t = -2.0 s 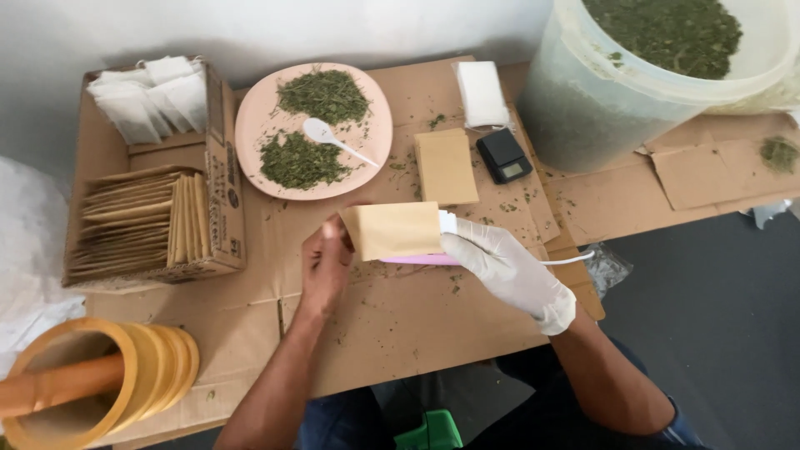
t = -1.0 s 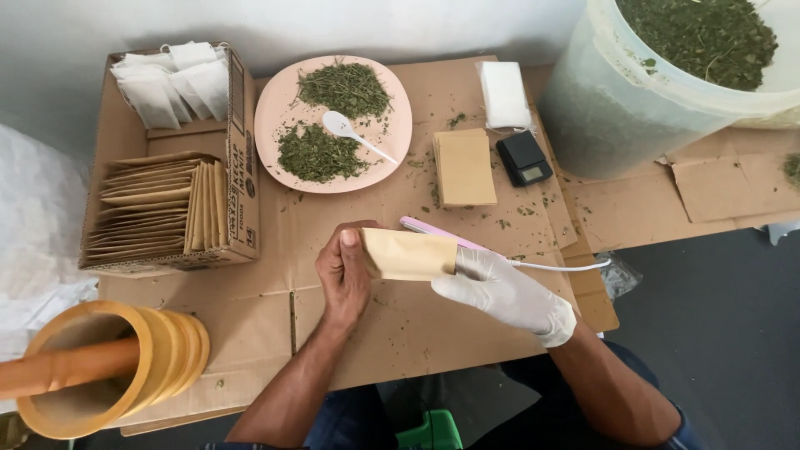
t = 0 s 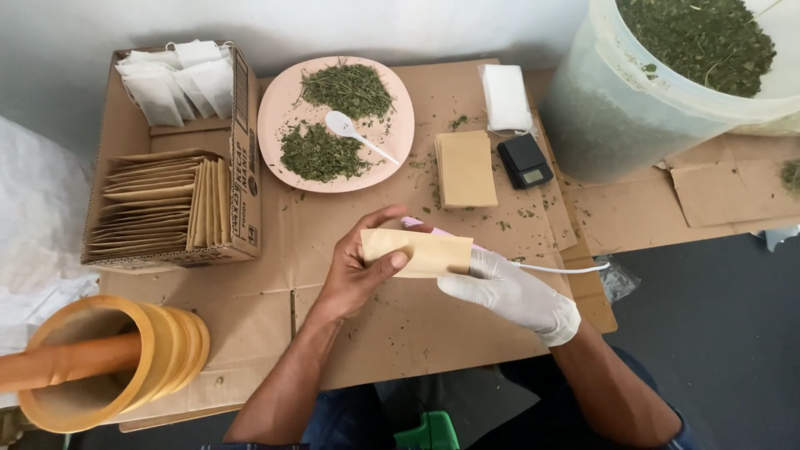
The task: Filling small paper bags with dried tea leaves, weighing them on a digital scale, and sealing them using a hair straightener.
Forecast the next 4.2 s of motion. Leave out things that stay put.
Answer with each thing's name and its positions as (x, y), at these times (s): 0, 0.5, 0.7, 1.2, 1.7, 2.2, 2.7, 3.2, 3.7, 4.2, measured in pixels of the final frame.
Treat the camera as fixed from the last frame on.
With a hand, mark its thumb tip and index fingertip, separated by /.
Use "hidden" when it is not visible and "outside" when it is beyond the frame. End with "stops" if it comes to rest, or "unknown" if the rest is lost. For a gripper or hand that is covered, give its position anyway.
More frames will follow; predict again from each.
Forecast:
brown paper pouch: (418, 254) (422, 263) (423, 266) (417, 255) (403, 240) (406, 240) (412, 244) (412, 244) (411, 240) (425, 254)
left hand: (406, 254)/(403, 204) (392, 248)/(424, 226) (402, 255)/(430, 229) (393, 239)/(423, 209) (372, 238)/(405, 212) (395, 253)/(422, 242) (400, 256)/(425, 250) (409, 258)/(427, 246) (407, 254)/(430, 241) (385, 258)/(402, 220)
right hand: (448, 284)/(420, 257) (442, 294)/(413, 269) (438, 298)/(409, 274) (453, 280)/(429, 269) (470, 257)/(457, 230) (468, 240)/(484, 185) (465, 241)/(460, 218) (457, 249)/(456, 230) (451, 249)/(464, 208) (451, 252)/(459, 239)

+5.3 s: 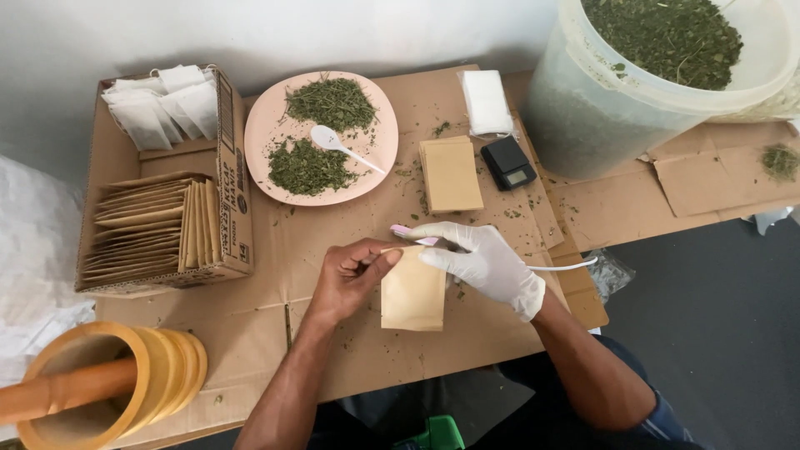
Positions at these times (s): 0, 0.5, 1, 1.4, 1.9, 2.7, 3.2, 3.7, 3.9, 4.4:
brown paper pouch: (414, 289) (409, 287) (406, 292) (408, 284) (406, 247) (371, 235) (393, 248) stops
pink hair straightener: (429, 240) (429, 240) (429, 240) (429, 240) (429, 240) (479, 229) (446, 239) stops
left hand: (393, 257)/(402, 249) (389, 252)/(394, 247) (393, 255)/(395, 252) (385, 247)/(387, 253) (399, 269)/(400, 257) (370, 252)/(370, 238) (390, 266)/(389, 257) stops
right hand: (425, 256)/(414, 235) (420, 260)/(413, 240) (421, 261)/(417, 252) (424, 255)/(423, 257) (436, 233)/(431, 216) (465, 250)/(476, 210) (434, 265)/(437, 207) (435, 252)/(436, 215) stops

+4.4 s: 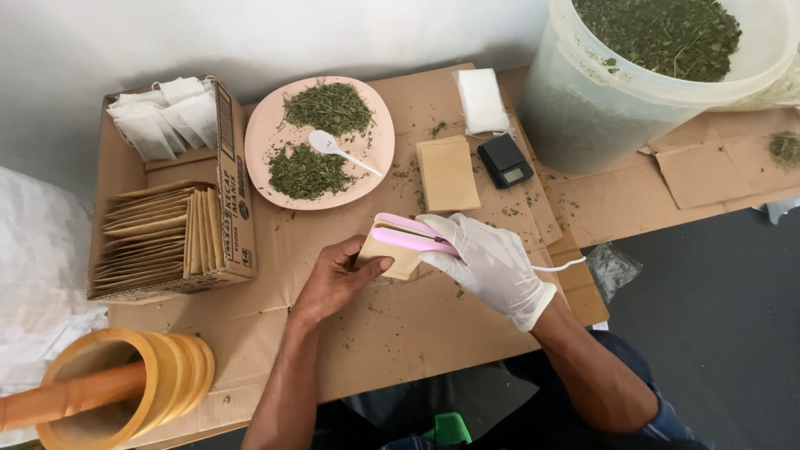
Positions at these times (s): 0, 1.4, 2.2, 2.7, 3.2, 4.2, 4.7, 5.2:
pink hair straightener: (430, 240) (431, 236) (439, 228) (443, 227) (425, 246) (425, 240) stops
left hand: (386, 269)/(387, 259) (363, 241)/(376, 227) (374, 256)/(378, 234) (290, 224)/(330, 206) (386, 265)/(392, 258) (388, 268)/(387, 277) (385, 264)/(383, 280) (371, 248)/(391, 247)
right hand: (425, 255)/(424, 220) (428, 251)/(423, 220) (436, 237)/(437, 209) (441, 234)/(438, 216) (428, 249)/(416, 235) (422, 250)/(418, 223) stops

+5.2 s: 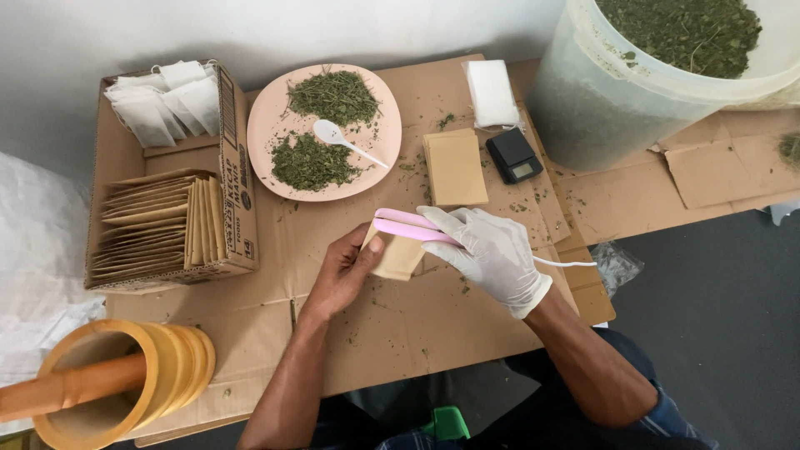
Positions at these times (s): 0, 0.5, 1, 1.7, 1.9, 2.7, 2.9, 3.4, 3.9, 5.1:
brown paper pouch: (395, 250) (395, 255) (396, 259) (392, 258) (390, 260) (384, 259) (382, 261) (378, 273) (363, 270) (188, 198)
pink hair straightener: (430, 231) (429, 235) (421, 247) (419, 246) (419, 245) (421, 241) (420, 239) (420, 246) (427, 239) (445, 243)
left hand: (379, 240)/(398, 238) (377, 242)/(384, 234) (383, 255)/(383, 226) (382, 260)/(382, 227) (376, 258)/(379, 231) (362, 245)/(377, 232) (358, 249)/(375, 236) (355, 260)/(372, 243) (336, 264)/(354, 252) (154, 185)/(177, 197)
right hand: (431, 245)/(424, 214) (425, 248)/(424, 220) (424, 260)/(416, 229) (424, 261)/(415, 230) (422, 260)/(413, 227) (421, 254)/(415, 221) (422, 255)/(418, 221) (417, 262)/(411, 228) (421, 262)/(416, 210) (433, 261)/(440, 222)

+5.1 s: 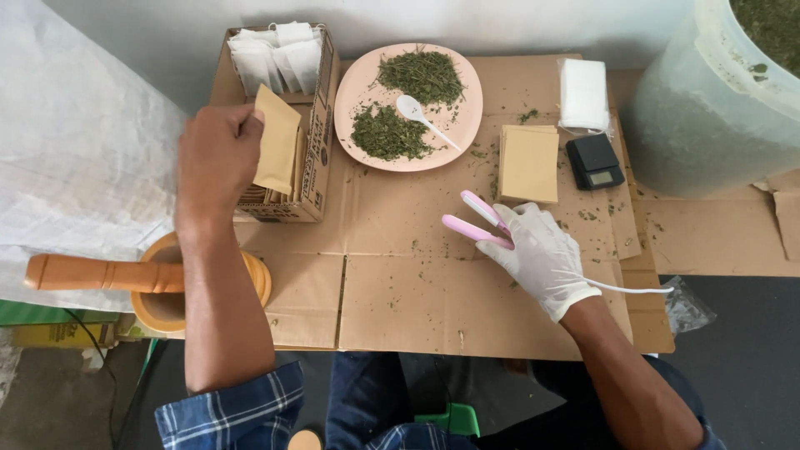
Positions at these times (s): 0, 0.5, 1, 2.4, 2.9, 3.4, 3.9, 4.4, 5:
brown paper pouch: (275, 140) (281, 146) (275, 147) (282, 150) (289, 145) (295, 140) hidden hidden hidden
left hand: (251, 123)/(266, 138) (254, 121)/(263, 157) (248, 124)/(259, 155) (268, 135)/(272, 141) (274, 141)/(280, 137) (321, 151)/(282, 119) (330, 157)/(284, 120) (332, 158)/(287, 124) (386, 213)/(396, 195)
right hand: (483, 246)/(498, 211) (483, 246)/(498, 212) (482, 246)/(497, 213) (479, 247)/(496, 215) (481, 247)/(496, 215) (479, 245)/(493, 207) (480, 247)/(492, 208) (480, 247)/(493, 209) (463, 242)/(475, 201)

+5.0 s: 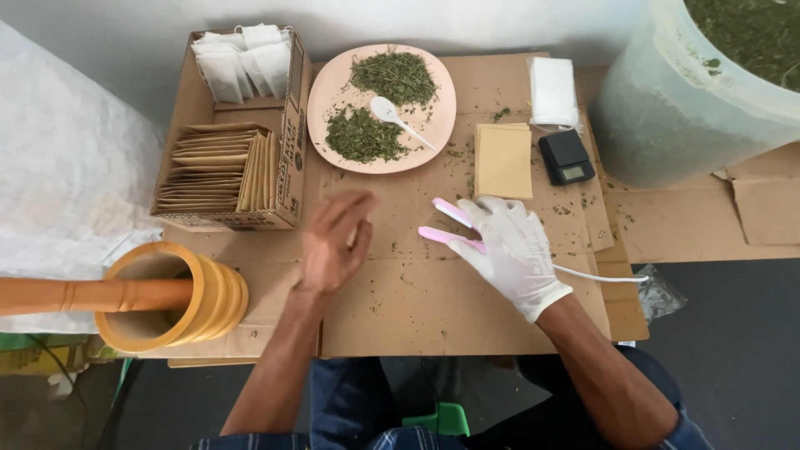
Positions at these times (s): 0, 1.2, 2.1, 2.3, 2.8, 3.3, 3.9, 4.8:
left hand: (367, 217)/(376, 199) (350, 207)/(358, 200) (199, 33)/(191, 32) (224, 68)/(233, 74) (267, 67)/(260, 75) (245, 68)/(234, 48) (222, 53)/(229, 45) (411, 197)/(403, 197)
right hand: (444, 243)/(454, 202) (402, 257)/(401, 248) (410, 249)/(400, 242) (413, 254)/(403, 247) (413, 257)/(403, 246) (411, 257)/(402, 248) (408, 257)/(400, 248) (414, 249)/(432, 212)

